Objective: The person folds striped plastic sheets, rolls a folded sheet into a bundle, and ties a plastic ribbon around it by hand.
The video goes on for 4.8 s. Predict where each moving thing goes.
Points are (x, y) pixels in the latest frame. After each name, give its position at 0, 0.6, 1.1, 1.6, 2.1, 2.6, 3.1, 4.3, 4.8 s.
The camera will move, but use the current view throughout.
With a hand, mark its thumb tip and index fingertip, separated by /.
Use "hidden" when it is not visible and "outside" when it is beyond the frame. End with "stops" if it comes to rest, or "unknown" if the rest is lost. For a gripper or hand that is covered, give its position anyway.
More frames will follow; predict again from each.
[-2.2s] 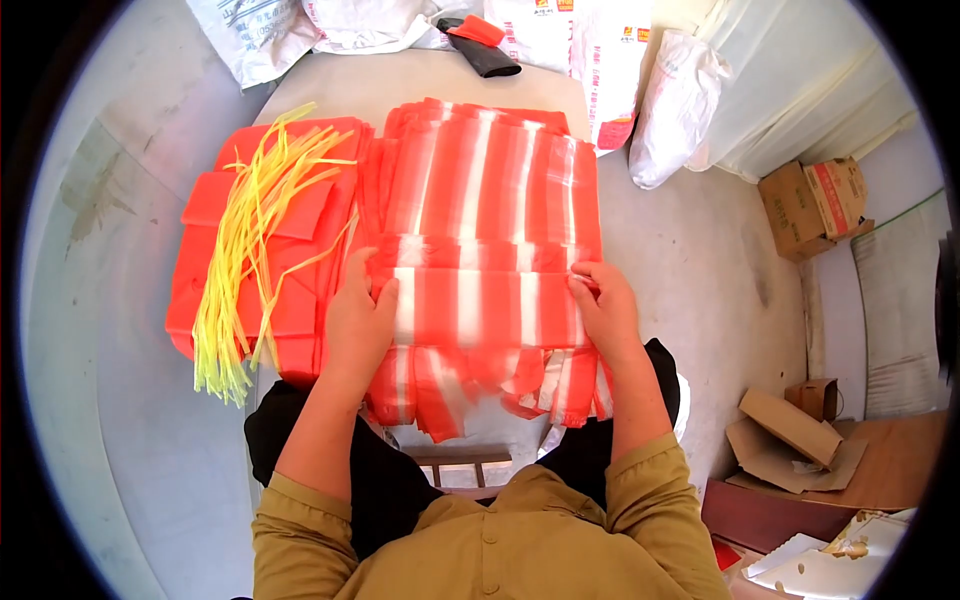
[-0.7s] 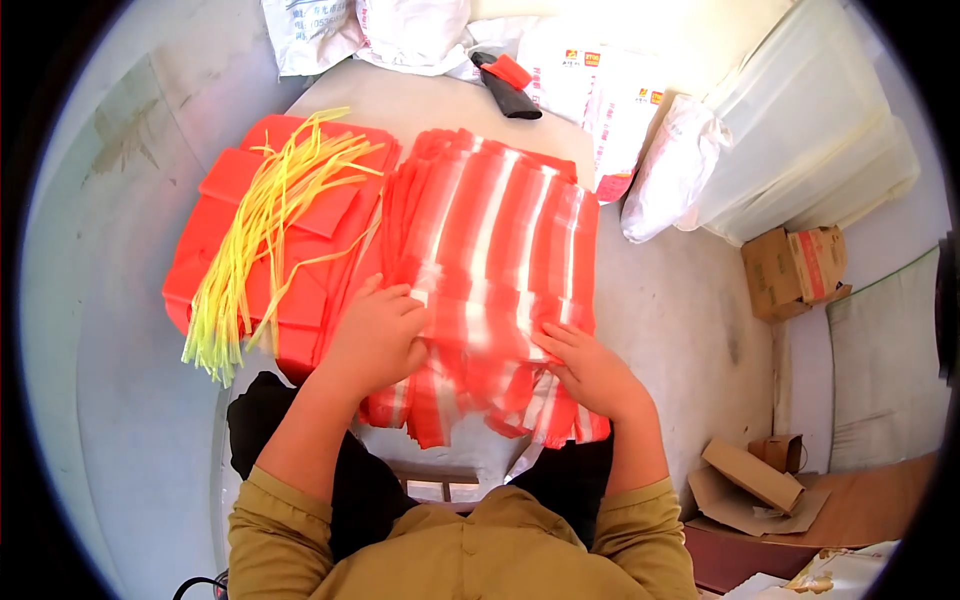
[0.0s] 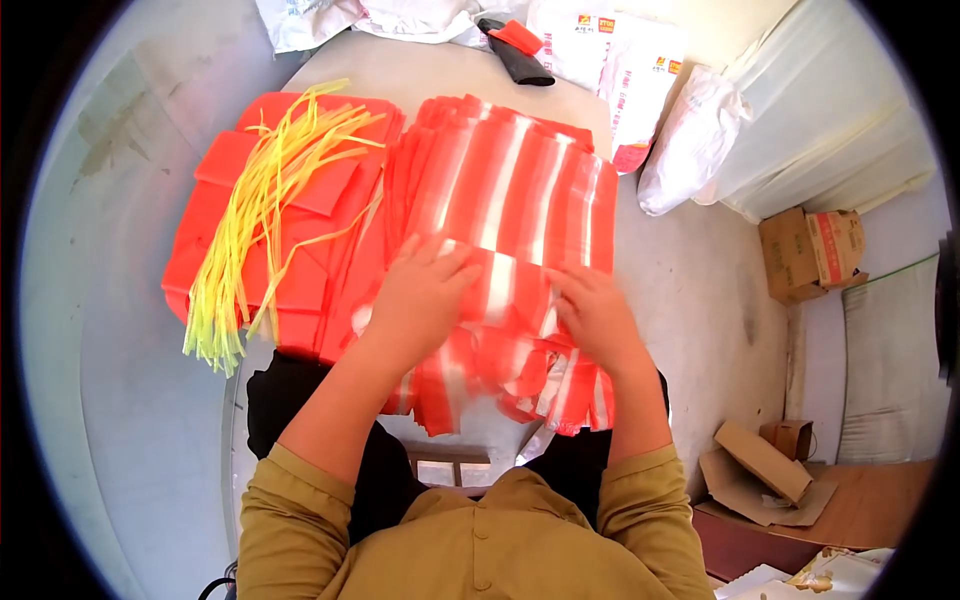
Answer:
folded red-and-white striped plastic sheets: (504, 289) (504, 290) (498, 287) (506, 289) (513, 292) (511, 291) (582, 266) (490, 298) (501, 288)
left hand: (459, 293)/(471, 262) (471, 311)/(495, 280) (473, 304)/(489, 277) (469, 305)/(487, 280) (467, 304)/(487, 281) (462, 303)/(484, 279) (495, 326)/(501, 306) (470, 367)/(479, 303) (469, 363)/(480, 297)
right hand: (557, 308)/(557, 275) (518, 330)/(513, 281) (505, 318)/(506, 279) (543, 321)/(529, 292) (567, 321)/(553, 294) (576, 321)/(566, 297) (662, 259)/(694, 229) (488, 304)/(479, 269) (523, 244)/(534, 207)

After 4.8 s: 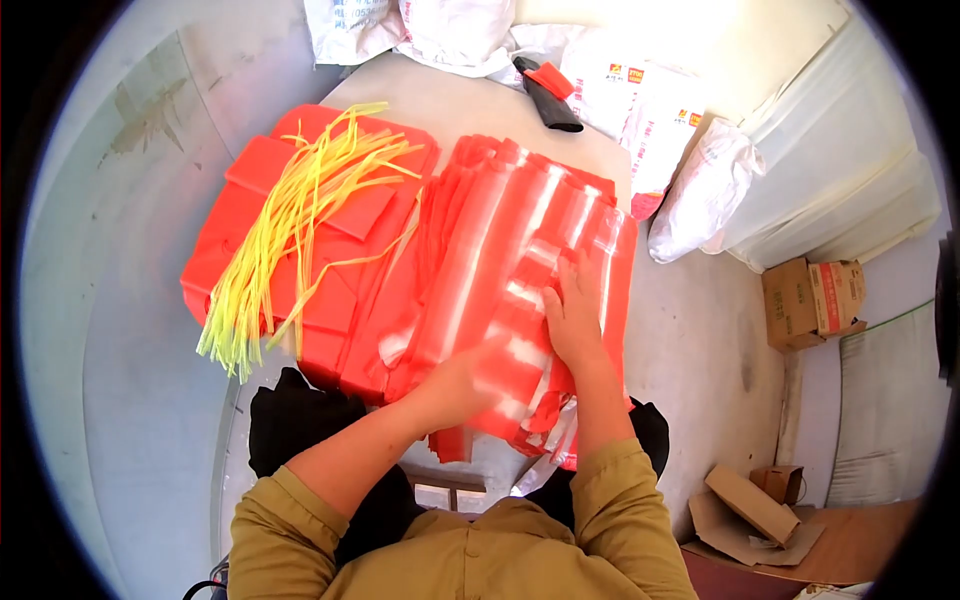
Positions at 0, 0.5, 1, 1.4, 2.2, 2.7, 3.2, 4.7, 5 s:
folded red-and-white striped plastic sheets: (526, 330) (529, 349) (511, 343) (508, 347) (510, 345) (517, 360) (502, 367) (514, 352) (522, 348)
yellow plastic ribbon: (345, 262) (345, 262) (345, 262) (345, 262) (345, 262) (342, 265) (444, 308) (556, 340) (556, 340)
left hand: (492, 397)/(506, 336) (505, 410)/(514, 353) (500, 406)/(509, 346) (501, 391)/(495, 319) (422, 317)/(416, 293) (331, 316)/(324, 306) (461, 320)/(481, 354) (515, 354)/(488, 307) (508, 357)/(494, 302)
right hand: (549, 289)/(562, 256) (534, 345)/(576, 307) (515, 340)/(566, 298) (522, 340)/(564, 297) (524, 341)/(564, 300) (533, 346)/(566, 304) (522, 347)/(543, 308) (598, 364)/(599, 353) (623, 368)/(622, 363)

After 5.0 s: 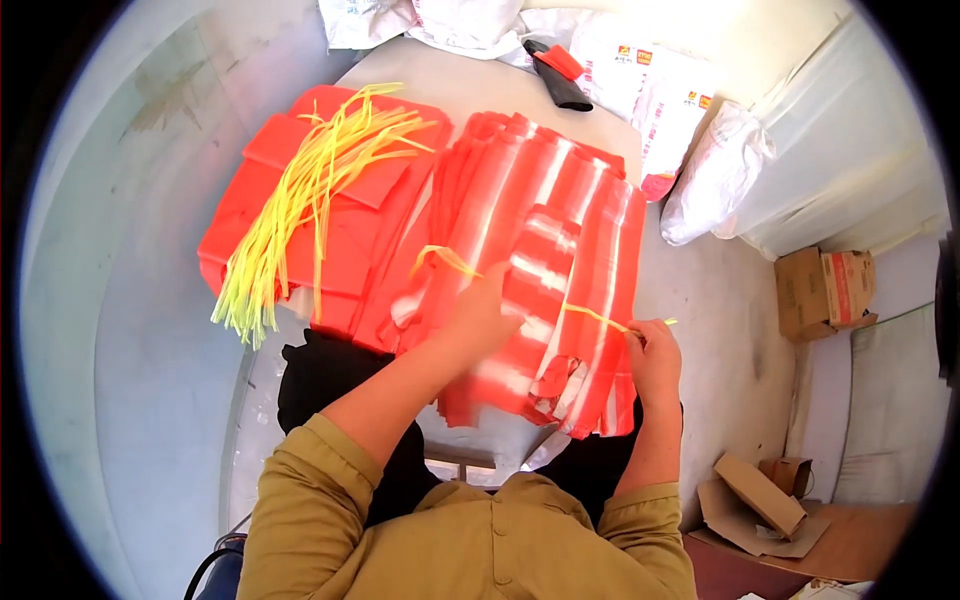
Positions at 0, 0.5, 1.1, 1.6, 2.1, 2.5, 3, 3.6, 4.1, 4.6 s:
yellow plastic ribbon: (566, 306) (565, 307) (576, 313) (566, 299) (527, 306) (530, 294) (541, 290) (537, 292) (543, 299) (546, 294)
left hand: (517, 318)/(504, 266) (515, 326)/(498, 270) (507, 324)/(491, 276) (472, 291)/(467, 284) (508, 296)/(517, 295) (520, 298)/(516, 292) (534, 291)/(539, 288) (531, 293)/(528, 296) (543, 303)/(533, 297) (538, 282)/(545, 273)
right hand: (632, 335)/(631, 330) (590, 325)/(591, 307) (574, 315)/(566, 307) (568, 294)/(560, 295) (563, 288)/(563, 281) (539, 297)/(535, 288) (543, 303)/(541, 286) (533, 302)/(550, 278) (551, 304)/(547, 295) (552, 302)/(546, 285)

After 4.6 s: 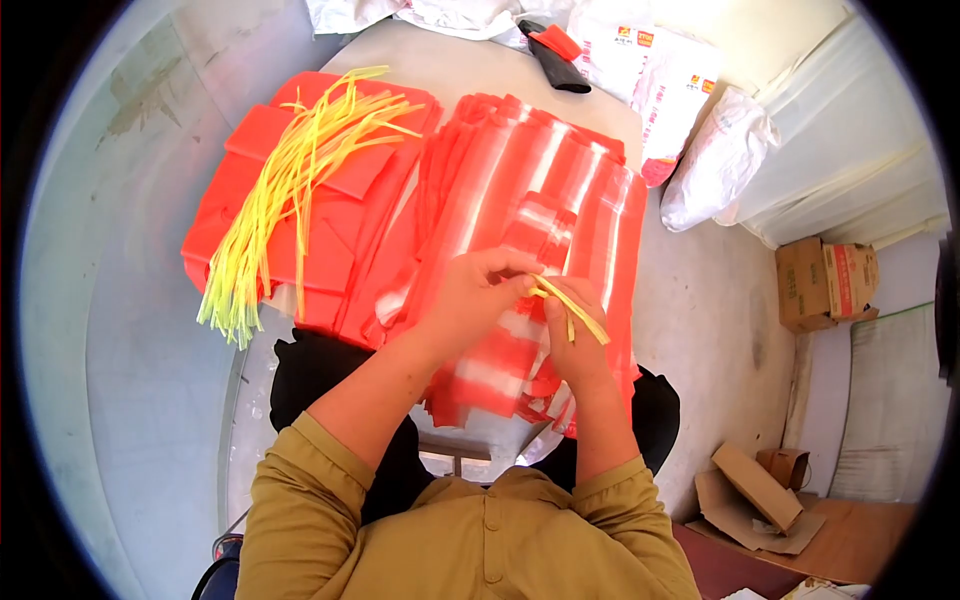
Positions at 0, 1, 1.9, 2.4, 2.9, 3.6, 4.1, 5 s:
left hand: (529, 279)/(537, 268) (489, 241)/(492, 241) (479, 239)/(481, 239) (496, 247)/(497, 244) (528, 288)/(542, 263) (524, 298)/(521, 294) (523, 307)/(520, 298) (519, 304)/(519, 299)
right hand: (544, 300)/(538, 282) (563, 309)/(563, 313) (551, 294)/(542, 304) (537, 293)/(533, 307) (527, 302)/(523, 296) (531, 305)/(535, 297) (537, 304)/(535, 283) (531, 309)/(535, 284)

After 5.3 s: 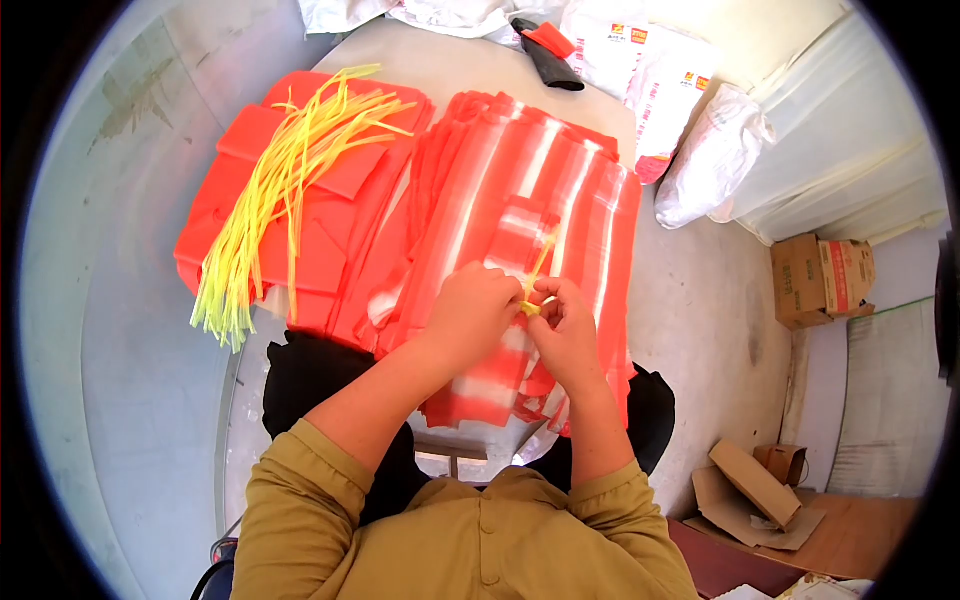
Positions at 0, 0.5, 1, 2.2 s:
folded red-and-white striped plastic sheets: (504, 315) (504, 315) (504, 315) (541, 319)
yellow plastic ribbon: (528, 303) (525, 309) (523, 309) (548, 300)
left hand: (511, 304)/(510, 300) (501, 287)/(501, 288) (496, 305)/(487, 297) (521, 366)/(519, 330)
right hand: (531, 314)/(536, 286) (538, 332)/(542, 304) (541, 322)/(552, 289) (568, 318)/(589, 287)

